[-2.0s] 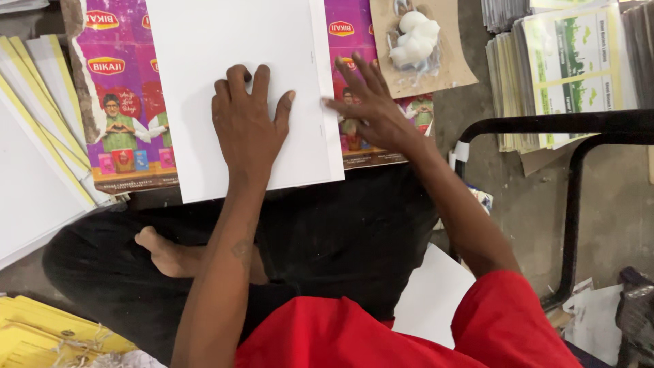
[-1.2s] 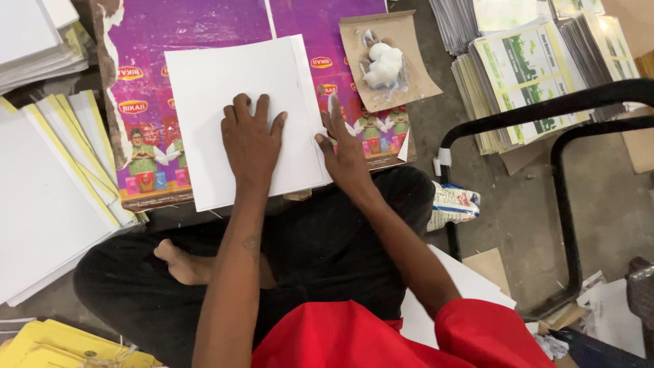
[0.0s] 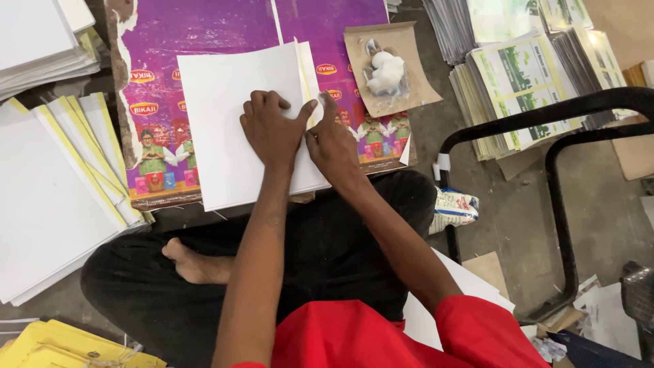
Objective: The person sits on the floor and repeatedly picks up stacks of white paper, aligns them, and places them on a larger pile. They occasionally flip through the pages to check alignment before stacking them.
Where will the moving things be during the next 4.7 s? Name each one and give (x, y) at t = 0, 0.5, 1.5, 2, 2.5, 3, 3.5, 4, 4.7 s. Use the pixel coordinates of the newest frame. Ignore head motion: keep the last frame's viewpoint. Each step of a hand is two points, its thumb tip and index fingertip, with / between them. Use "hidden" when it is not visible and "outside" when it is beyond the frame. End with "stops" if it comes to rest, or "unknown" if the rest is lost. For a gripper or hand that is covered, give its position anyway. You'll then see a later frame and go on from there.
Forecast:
white paper sheet with yellow edge and green print: (253, 125) (252, 120) (250, 121) (253, 125) (256, 124) (264, 97) outside outside (65, 191)
left hand: (311, 105)/(285, 113) (308, 107)/(290, 105) (305, 108)/(298, 84) (289, 112)/(294, 85) (317, 100)/(291, 91) (263, 87)/(261, 83) outside outside (196, 134)/(192, 101)
right hand: (310, 135)/(328, 93) (316, 109)/(337, 64) (324, 166)/(324, 128) (325, 163)/(348, 125) (311, 164)/(353, 121) (317, 160)/(360, 122) (287, 187)/(329, 135) (288, 190)/(327, 135) (297, 178)/(330, 129)

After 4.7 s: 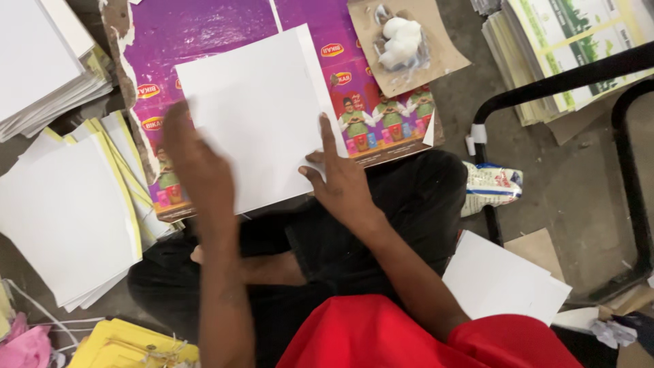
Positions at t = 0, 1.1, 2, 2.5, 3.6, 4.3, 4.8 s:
left hand: (196, 136)/(185, 104) (284, 101)/(286, 79) (280, 98)/(286, 78) (293, 97)/(284, 90) (313, 103)/(294, 103) (312, 105)/(285, 95) (308, 109)/(298, 77)
right hand: (302, 170)/(330, 116) (319, 50)/(307, 23) (353, 99)/(317, 85) (355, 229)/(337, 190) (327, 146)/(337, 105) (318, 108)/(332, 58) (298, 46)/outside

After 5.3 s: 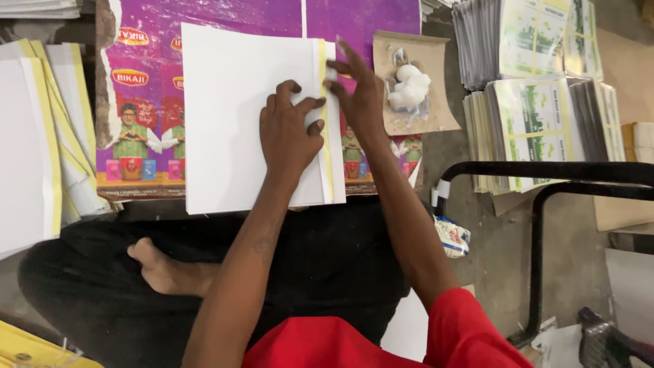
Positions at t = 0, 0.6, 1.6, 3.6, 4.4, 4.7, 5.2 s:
white paper sheet with yellow edge and green print: (260, 121) (258, 120) (256, 118) (36, 141) stops
left hand: (318, 126)/(318, 103) (318, 124)/(316, 107) (292, 114)/(301, 102) (102, 159)/(81, 131) (311, 133)/(319, 117) (306, 138)/(316, 116) (303, 135)/(313, 119)
right hand: (323, 84)/(339, 38) (327, 198)/(341, 165) (351, 41)/outside (450, 119)/(437, 97) (346, 47)/(343, 31) (344, 69)/(336, 50) (354, 177)/(330, 163)

